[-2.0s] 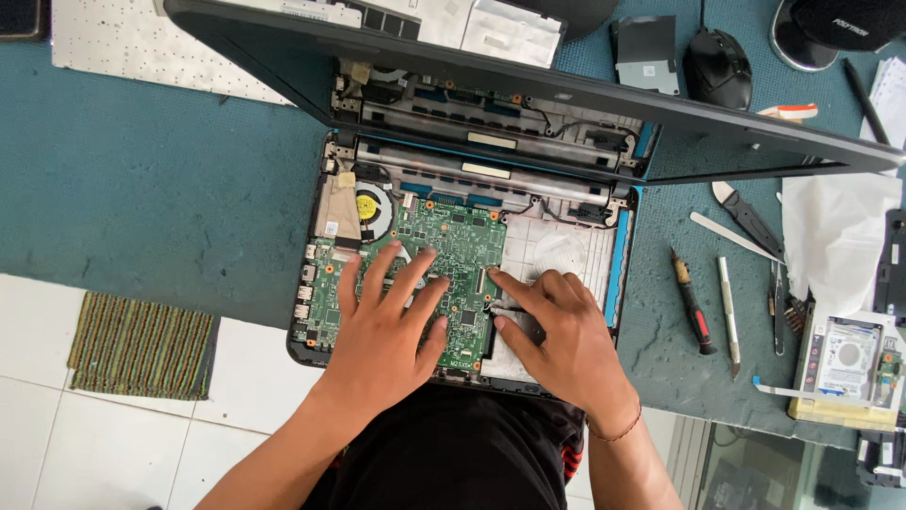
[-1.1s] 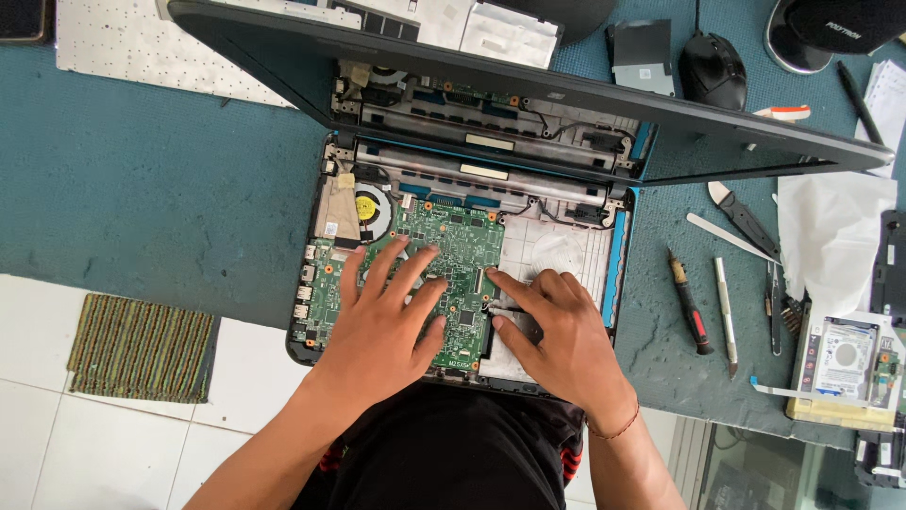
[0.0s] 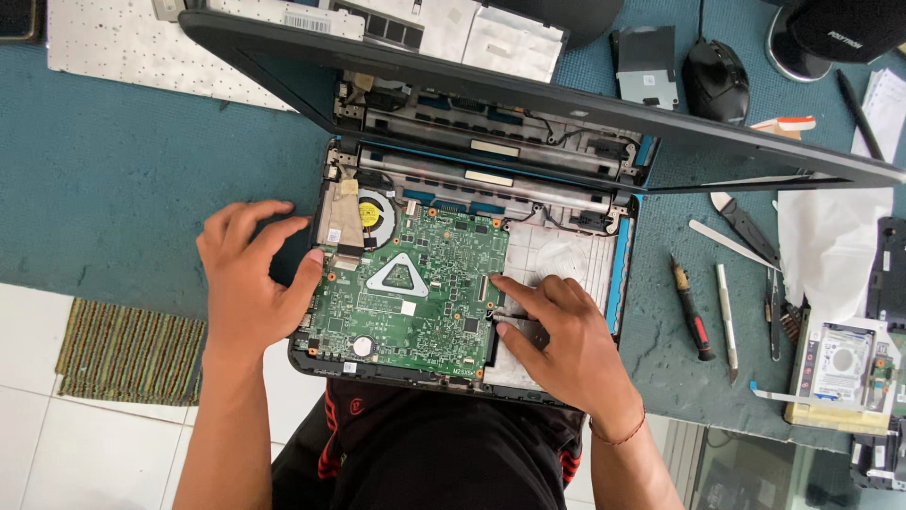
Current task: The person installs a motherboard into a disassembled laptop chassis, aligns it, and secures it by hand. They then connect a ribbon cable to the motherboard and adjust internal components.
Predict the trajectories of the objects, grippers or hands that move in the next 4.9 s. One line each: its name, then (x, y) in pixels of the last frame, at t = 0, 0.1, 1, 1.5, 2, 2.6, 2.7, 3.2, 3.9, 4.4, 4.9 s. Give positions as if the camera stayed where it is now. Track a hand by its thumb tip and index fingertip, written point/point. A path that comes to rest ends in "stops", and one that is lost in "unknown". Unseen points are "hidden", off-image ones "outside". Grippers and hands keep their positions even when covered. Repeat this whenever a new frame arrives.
green laptop motherboard with fan: (408, 289) (407, 288) (409, 288) (408, 289) (388, 299) stops
left hand: (315, 250)/(310, 230) (310, 247)/(311, 228) (281, 240)/(290, 237) (297, 238)/(296, 248) (287, 244)/(294, 254) (318, 275)/(312, 263) (316, 274)/(311, 264) (320, 266)/(329, 252) (324, 271)/(326, 257) (322, 271)/(321, 257) (310, 268)/(315, 248)
right hand: (507, 325)/(496, 283) (506, 325)/(496, 283) (500, 326)/(503, 278) (509, 324)/(503, 282) (584, 289)/(584, 244) (404, 278)/(370, 254) (379, 277)/(349, 252) (351, 249)/(335, 247) (352, 244)/(346, 239) (348, 236)/(341, 228) (349, 235)/(335, 234)

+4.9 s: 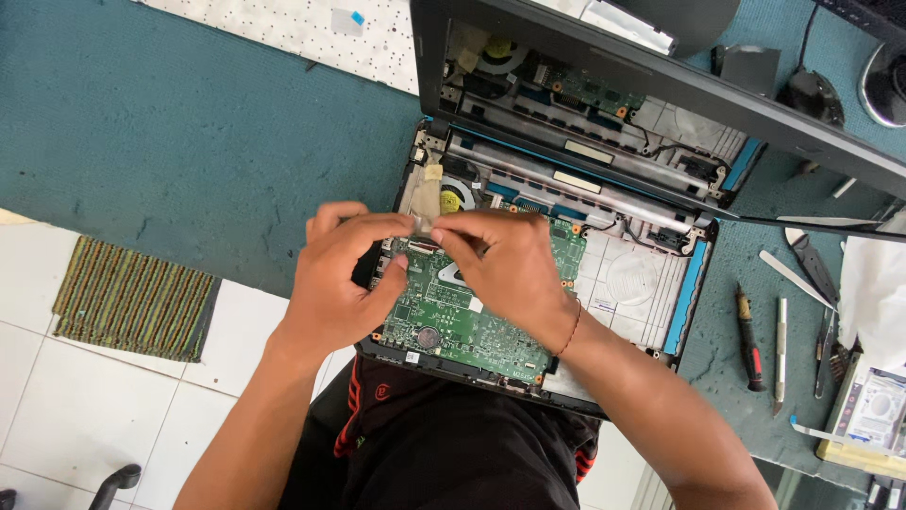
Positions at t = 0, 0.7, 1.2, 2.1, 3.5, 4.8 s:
green laptop motherboard with fan: (460, 295) (460, 295) (473, 284) (476, 282) (587, 339) (548, 291)
beige ribbon cable: (426, 198) (427, 202) (432, 208) (440, 211) (460, 219) (460, 219)
left hand: (398, 255)/(410, 235) (411, 255)/(423, 225) (404, 243)/(421, 229) (410, 244)/(414, 241) (482, 362)/(467, 341) (490, 324)/(443, 256)
right hand: (443, 225)/(430, 222) (492, 278)/(487, 243) (560, 301)/(580, 288) (569, 294)/(574, 283) (743, 335)/(665, 343) (654, 367)/(662, 394)

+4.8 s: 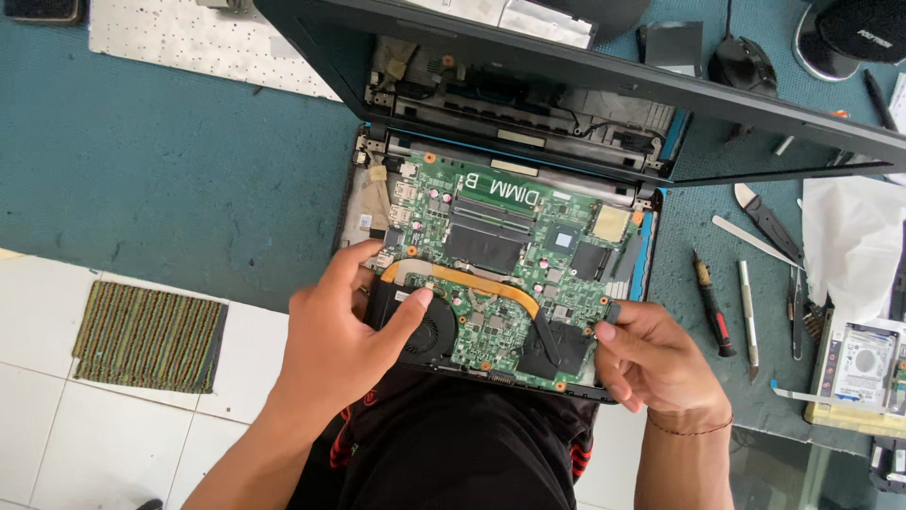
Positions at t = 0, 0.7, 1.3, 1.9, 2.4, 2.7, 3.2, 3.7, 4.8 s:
green laptop motherboard with fan: (498, 272) (498, 272) (522, 259) (521, 310) (513, 308) (499, 324) (501, 321) (428, 291) (406, 267)
beige ribbon cable: (374, 203) (374, 203) (374, 203) (374, 203) (374, 203) (369, 200) (371, 198) (339, 154) (337, 171)
left hand: (423, 300)/(384, 244) (421, 297)/(374, 264) (404, 319)/(367, 235) (307, 463)/(397, 304) (345, 243)/(357, 214) (352, 234)/(368, 225) (337, 214)/(346, 231) (330, 176)/(336, 177) (333, 187)/(336, 182)
right hand: (600, 332)/(611, 358) (588, 331)/(605, 364) (619, 355)/(594, 369) (626, 329)/(667, 262) (614, 324)/(634, 280) (601, 334)/(608, 305) (602, 332)/(621, 288) (533, 313)/(554, 268) (508, 287)/(528, 245)

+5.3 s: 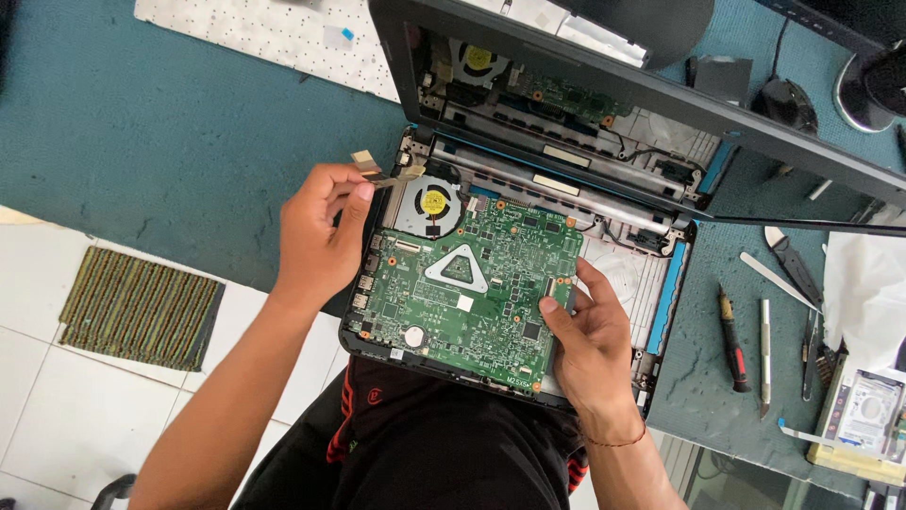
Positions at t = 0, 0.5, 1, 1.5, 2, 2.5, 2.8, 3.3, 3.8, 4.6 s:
green laptop motherboard with fan: (466, 283) (465, 282) (459, 284) (458, 285) (460, 287) (437, 288) stops
beige ribbon cable: (379, 174) (386, 176) (389, 182) (399, 187) (410, 197) (415, 209) (413, 209) (405, 204) (396, 197) (393, 193)
left hand: (361, 187)/(362, 182) (368, 193)/(367, 191) (373, 196)/(374, 194) (386, 198)/(387, 200) (390, 216)/(388, 216) (382, 225)/(391, 223) (388, 242)/(405, 227) (401, 261)/(398, 245) (388, 251)/(387, 218) (385, 223)/(402, 218)
right hand: (545, 304)/(568, 263) (547, 303)/(574, 261) (533, 297)/(572, 264) (526, 298)/(563, 268) (521, 299)/(565, 268) (550, 309)/(572, 269) (521, 295)/(518, 261) (420, 242)/(411, 242) (430, 229)/(420, 227) (415, 221)/(407, 224)

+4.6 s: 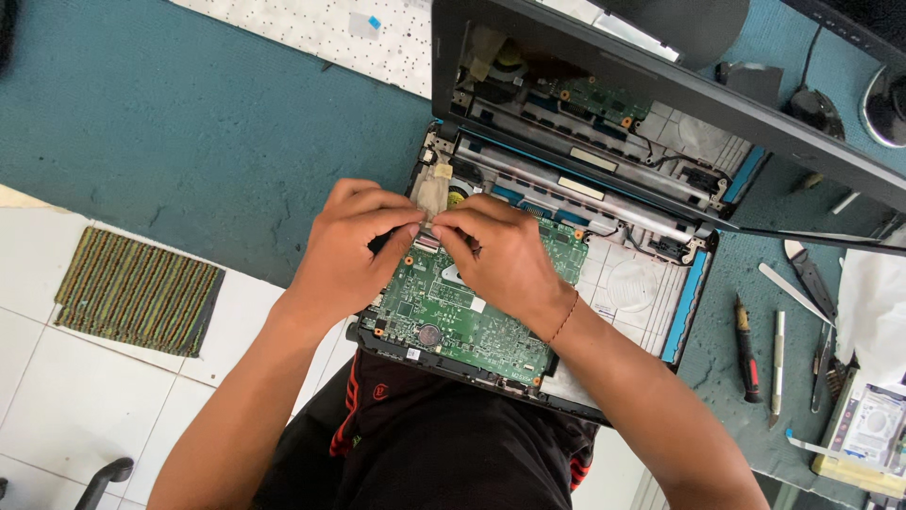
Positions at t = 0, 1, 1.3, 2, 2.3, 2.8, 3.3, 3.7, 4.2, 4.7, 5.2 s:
left hand: (409, 223)/(427, 219) (406, 221)/(423, 223) (407, 223)/(422, 224) (406, 221)/(423, 223) (408, 221)/(422, 224) (426, 270)/(417, 255) (430, 283)/(424, 260) stops

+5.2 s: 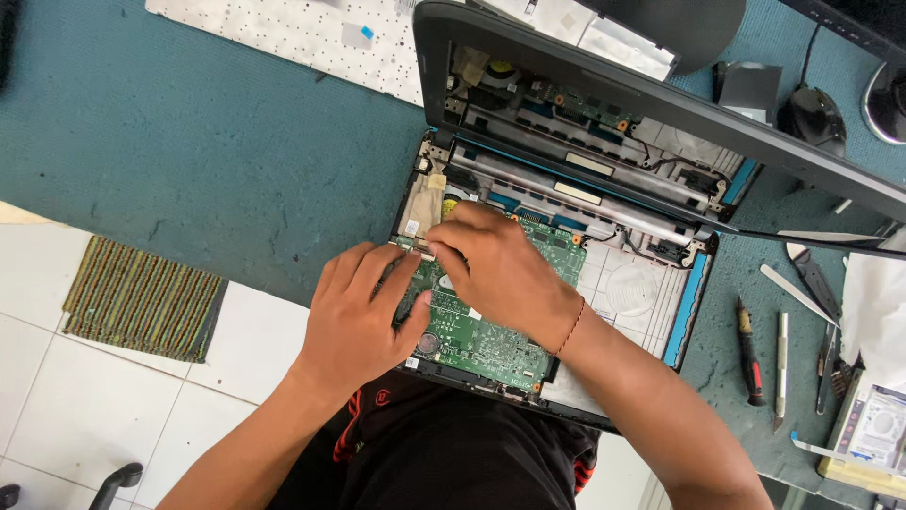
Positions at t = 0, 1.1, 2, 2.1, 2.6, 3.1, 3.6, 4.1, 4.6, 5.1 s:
left hand: (428, 294)/(418, 263) (422, 282)/(410, 247) (443, 272)/(422, 261) (456, 251)/(450, 231) (472, 214)/(472, 215) (473, 210)/(470, 207) (479, 212)/(471, 211) (483, 208)/(473, 212) (475, 214)/(472, 211) (475, 210)/(468, 209)
right hand: (430, 242)/(430, 252) (432, 241)/(437, 246) (514, 298)/(504, 276) (520, 279)/(515, 258) (517, 251)/(519, 230) (518, 248)/(521, 227) (517, 254)/(510, 227) stops

